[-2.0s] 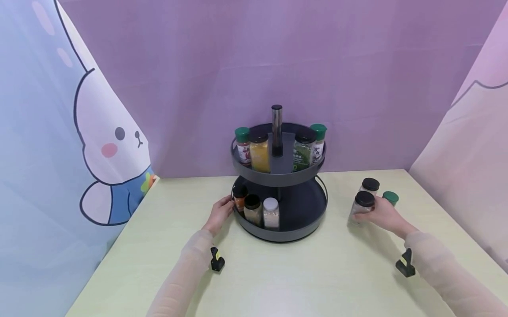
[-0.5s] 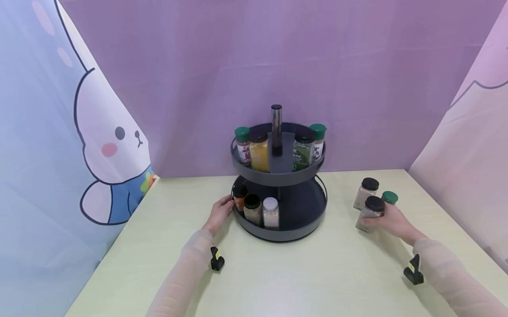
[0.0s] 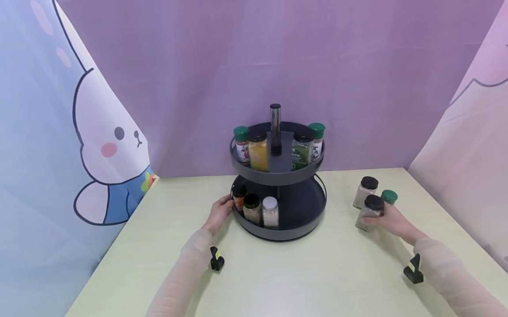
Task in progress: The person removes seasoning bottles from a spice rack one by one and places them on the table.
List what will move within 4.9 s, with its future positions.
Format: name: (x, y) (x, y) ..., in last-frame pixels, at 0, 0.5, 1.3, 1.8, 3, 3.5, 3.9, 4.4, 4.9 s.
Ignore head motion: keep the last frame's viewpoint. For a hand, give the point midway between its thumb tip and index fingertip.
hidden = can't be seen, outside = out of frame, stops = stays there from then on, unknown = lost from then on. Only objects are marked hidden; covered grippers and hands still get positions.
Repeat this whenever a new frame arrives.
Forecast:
left hand: (230, 198) (230, 198) (231, 198) (231, 198) (230, 197) (228, 198) (227, 198) (231, 193) (239, 192)
right hand: (363, 210) (364, 211) (366, 203) (367, 200) (346, 186) (329, 189) (327, 195) (320, 199) (318, 201)

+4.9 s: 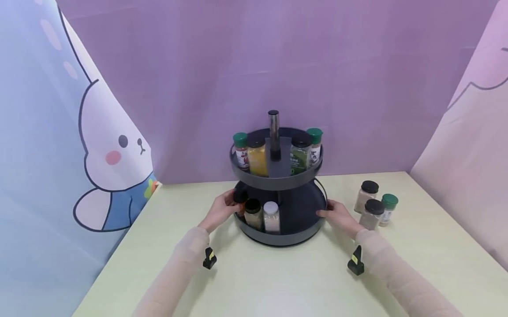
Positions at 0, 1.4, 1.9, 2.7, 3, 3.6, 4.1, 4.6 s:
black-capped jar of red-orange spice: (240, 203) (240, 203) (240, 200) (238, 193) (233, 195) (216, 196) (202, 202) (196, 209)
left hand: (240, 198) (243, 204) (242, 199) (241, 190) (236, 191) (218, 193) (204, 199) (196, 204)

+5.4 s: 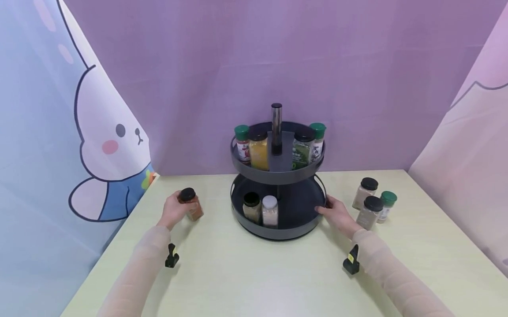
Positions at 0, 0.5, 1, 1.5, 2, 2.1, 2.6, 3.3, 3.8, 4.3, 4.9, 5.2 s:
left hand: (190, 198) (191, 198) (190, 198) (190, 193) (194, 186) (197, 185) (221, 190) (250, 202) (253, 204) stops

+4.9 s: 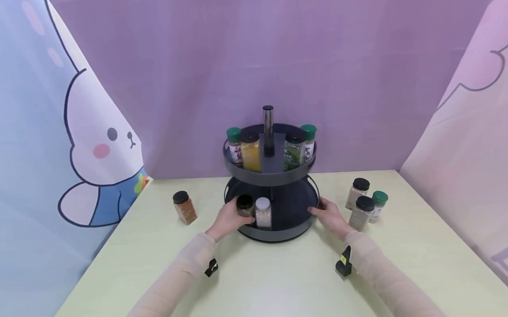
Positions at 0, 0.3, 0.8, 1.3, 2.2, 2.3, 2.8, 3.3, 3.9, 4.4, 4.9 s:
black-capped jar of olive-brown spice: (246, 210) (245, 209) (245, 209) (244, 204) (231, 198) (229, 198) (218, 199) (209, 201) (205, 208) (204, 213) (203, 215)
left hand: (248, 207) (248, 206) (248, 206) (246, 200) (234, 194) (231, 194) (221, 195) (212, 199) (206, 206) (206, 212) (205, 212)

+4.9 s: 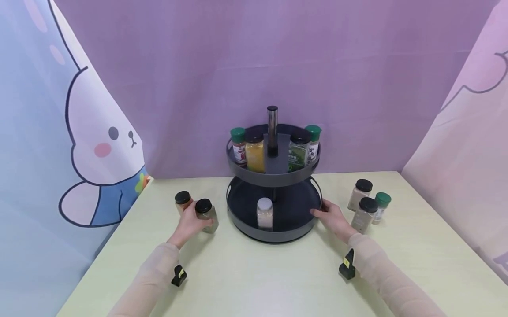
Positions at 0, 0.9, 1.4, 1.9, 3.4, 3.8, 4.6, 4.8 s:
left hand: (207, 213) (205, 211) (206, 199) (237, 201) (266, 215) (266, 216) (264, 214) (263, 212)

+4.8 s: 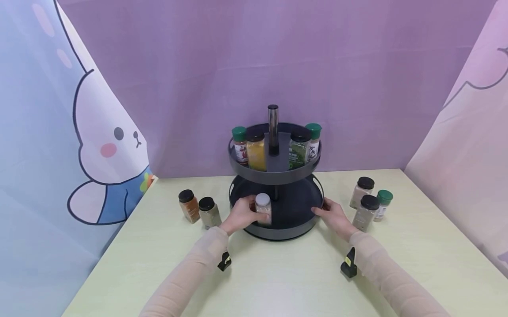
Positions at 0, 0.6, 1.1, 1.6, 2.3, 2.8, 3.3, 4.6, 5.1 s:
white-capped jar of pale seasoning: (264, 209) (261, 203) (256, 203) (250, 207) (238, 211) (226, 215) (209, 223) (189, 224) (188, 225)
left hand: (265, 210) (262, 203) (258, 201) (251, 204) (239, 207) (227, 213) (210, 218) (189, 219) (188, 220)

